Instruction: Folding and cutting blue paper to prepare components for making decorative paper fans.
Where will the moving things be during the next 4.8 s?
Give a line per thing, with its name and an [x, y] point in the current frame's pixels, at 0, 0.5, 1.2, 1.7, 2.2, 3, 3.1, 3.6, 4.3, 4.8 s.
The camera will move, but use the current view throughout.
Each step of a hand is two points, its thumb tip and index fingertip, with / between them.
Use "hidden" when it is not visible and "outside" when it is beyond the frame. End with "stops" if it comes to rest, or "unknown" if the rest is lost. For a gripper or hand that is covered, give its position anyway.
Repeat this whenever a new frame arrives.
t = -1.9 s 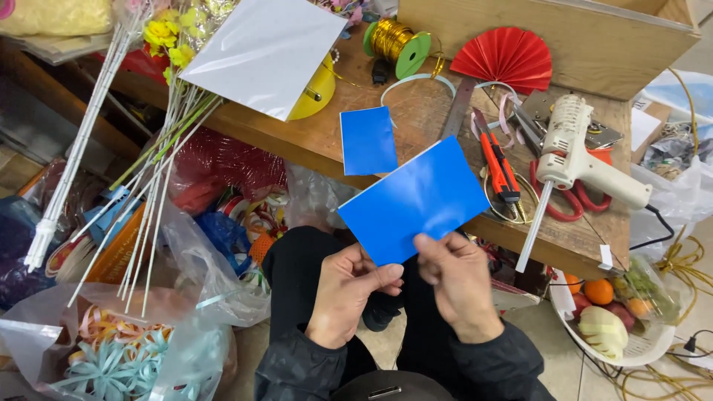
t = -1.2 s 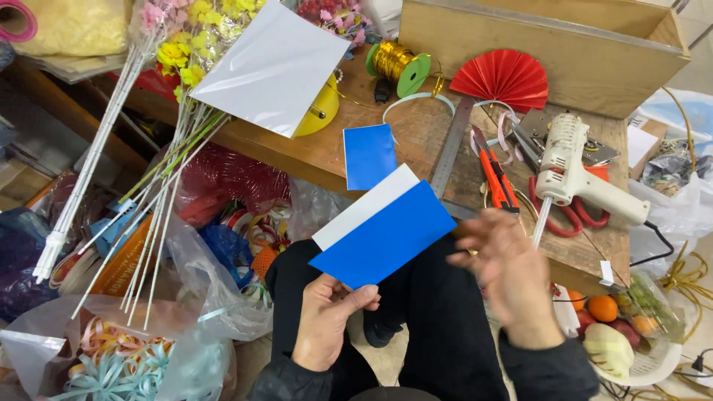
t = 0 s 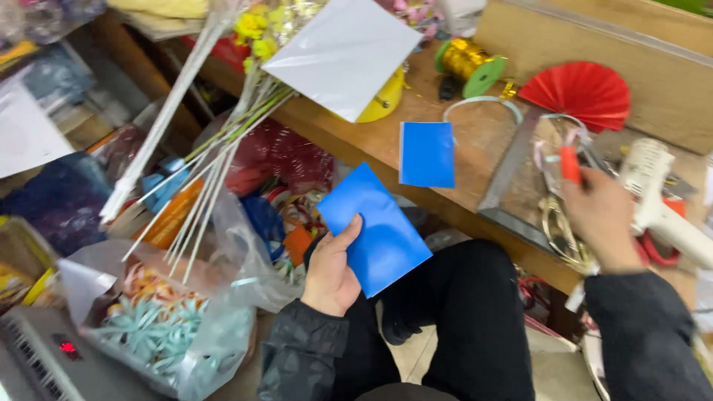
blue paper sheet with white back: [374, 229] [368, 223] [379, 226] [378, 227] [380, 226] [382, 230] [380, 230] [385, 238] [396, 242] [393, 248]
orange utility knife: [570, 169] [478, 343] [485, 336] [480, 333] [483, 331] [483, 335] [487, 341] [482, 345] [491, 341] [488, 343]
left hand: [358, 215]/[362, 202] [349, 213]/[347, 202] [362, 217]/[359, 204] [365, 221]/[363, 203] [366, 222]/[364, 201] [370, 225]/[369, 204] [369, 225]/[368, 204] [375, 233]/[374, 209] [388, 252]/[381, 213] [385, 256]/[379, 217]
right hand: [575, 192]/[569, 182] [493, 354]/[471, 314] [492, 337]/[471, 299] [492, 341]/[471, 296] [496, 342]/[479, 297] [496, 344]/[476, 301] [497, 347]/[477, 304] [496, 349]/[475, 307] [503, 347]/[482, 305] [503, 350]/[482, 307]

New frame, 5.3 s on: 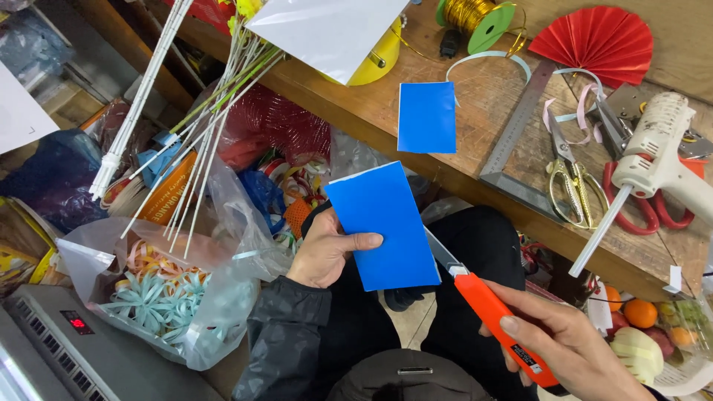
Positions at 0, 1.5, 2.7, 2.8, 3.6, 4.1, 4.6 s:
blue paper sheet with white back: [383, 226] [397, 253] [406, 258] [402, 255] [380, 228] [373, 128] [380, 129]
orange utility knife: [494, 317] [489, 307] [482, 292] [486, 293] [539, 257] [562, 127] [556, 145]
left hand: [377, 237]/[373, 198] [383, 245]/[399, 222] [392, 233]/[404, 228] [389, 232]/[401, 225] [363, 211]/[372, 201] [410, 127]/[400, 133] [428, 126]/[409, 138]
right hand: [506, 318]/[482, 277] [500, 310]/[478, 270] [494, 296]/[478, 255] [499, 300]/[482, 259] [547, 253]/[547, 223] [540, 137]/[559, 122] [453, 148]/[450, 152]

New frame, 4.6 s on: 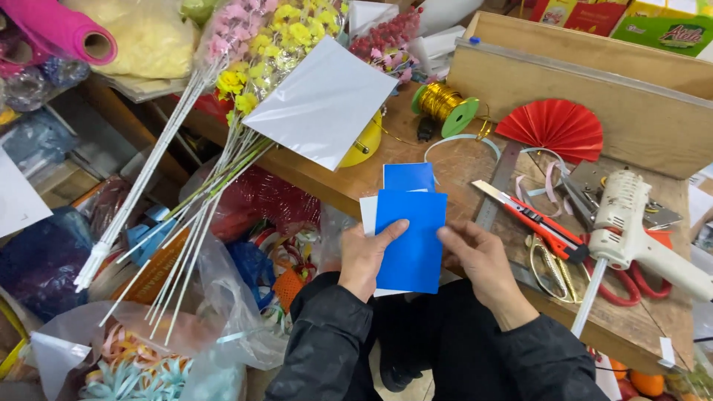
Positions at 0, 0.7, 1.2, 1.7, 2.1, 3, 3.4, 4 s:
blue paper sheet with white back: [371, 218] [411, 277] [468, 340] [444, 360] [402, 361] [437, 390] stops
cut blue paper half: [410, 242] [426, 183] stops
left hand: [415, 216]/[398, 225] [388, 258]/[398, 252] [424, 381]/[433, 346] [412, 394]/[409, 356] [391, 385]/[381, 366] outside/[403, 379] [406, 391]/[400, 363] [404, 386]/[398, 358]
right hand: [440, 232]/[438, 234] [435, 272]/[440, 262] [544, 362]/[553, 345] [511, 388]/[514, 372] [454, 374]/[461, 361] [474, 390]/[482, 379] [471, 393]/[478, 380] [471, 394]/[479, 385]

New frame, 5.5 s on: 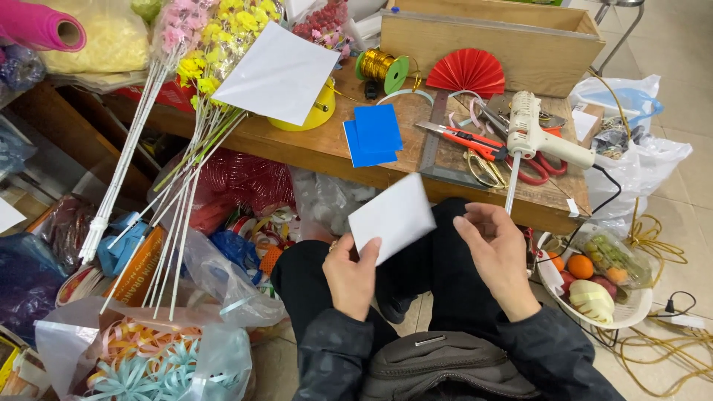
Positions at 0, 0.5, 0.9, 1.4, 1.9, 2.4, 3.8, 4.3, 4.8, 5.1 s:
blue paper sheet with white back: [392, 218] [432, 232] [414, 251] [490, 265] [488, 263] [487, 262] [491, 284] stops
left hand: [380, 237]/[374, 231] [408, 241]/[363, 207] [396, 244]/[390, 239] [457, 282]/[463, 267] [476, 286]/[476, 276] [478, 288]/[476, 277] [489, 272]/[479, 258] [486, 270]/[479, 253] stops
right hand: [451, 218]/[457, 209] [454, 237]/[449, 224] [458, 236]/[454, 227] [515, 305]/[519, 286] [510, 295]/[511, 283] [512, 295]/[517, 277] [502, 274]/[508, 260] [512, 274]/[515, 261] stops

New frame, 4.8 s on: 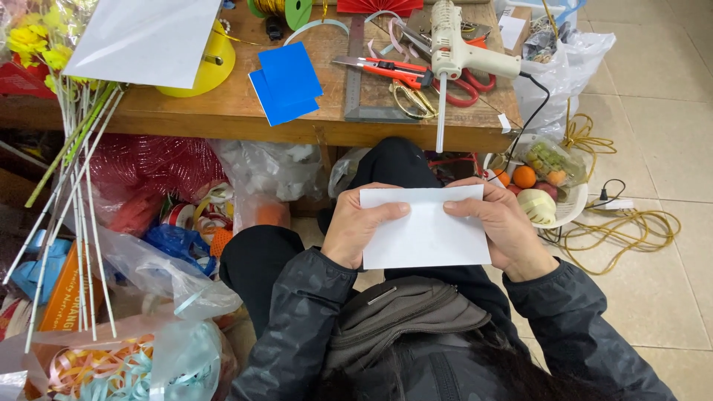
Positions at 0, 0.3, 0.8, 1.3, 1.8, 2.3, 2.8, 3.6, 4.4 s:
blue paper sheet with white back: [424, 227] [424, 228] [425, 228] [424, 231] [424, 244] [422, 253] [416, 264] [410, 247] [400, 216]
left hand: [412, 210]/[406, 194] [412, 211]/[405, 195] [412, 211]/[405, 193] [408, 213]/[405, 198] [407, 234]/[422, 225] [404, 236]/[421, 232] [403, 240]/[412, 222] [394, 227]/[395, 204] [366, 175]/[362, 134]
right hand: [446, 208]/[447, 191] [446, 208]/[447, 191] [446, 207]/[447, 191] [449, 210]/[448, 195] [445, 216]/[425, 225] [425, 244]/[416, 239] [418, 241]/[419, 241] [414, 225]/[415, 229] [400, 189]/[403, 195]

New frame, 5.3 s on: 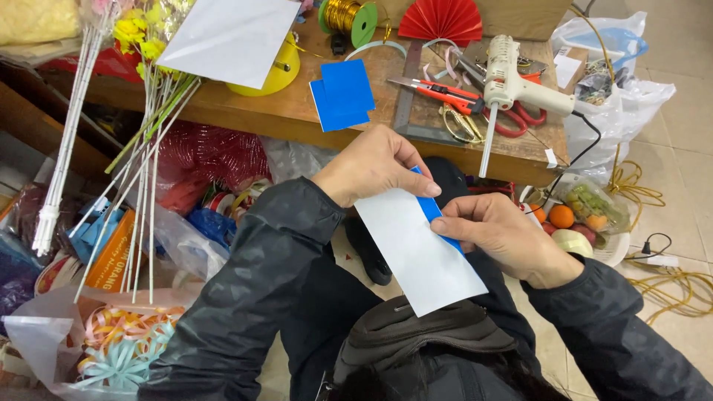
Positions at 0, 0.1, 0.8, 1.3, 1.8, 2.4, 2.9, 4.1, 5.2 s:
blue paper sheet with white back: [421, 242] [421, 243] [405, 237] [412, 206] [428, 229] [415, 255] [428, 253] [430, 217] [402, 239]
left hand: [437, 194]/[432, 182] [435, 194]/[430, 181] [418, 184]/[409, 180] [393, 168]/[387, 158] [413, 223]/[409, 196] [437, 218]/[437, 216] [427, 232]/[428, 225] [366, 195]/[370, 195] [398, 196]/[396, 201]
right hand: [437, 224]/[441, 232] [437, 227]/[442, 237] [458, 261]/[451, 269] [470, 203]/[466, 205] [470, 197]/[470, 201] [438, 205]/[438, 208] [454, 201]/[459, 206] [485, 179]/[479, 185] [424, 191]/[415, 195]

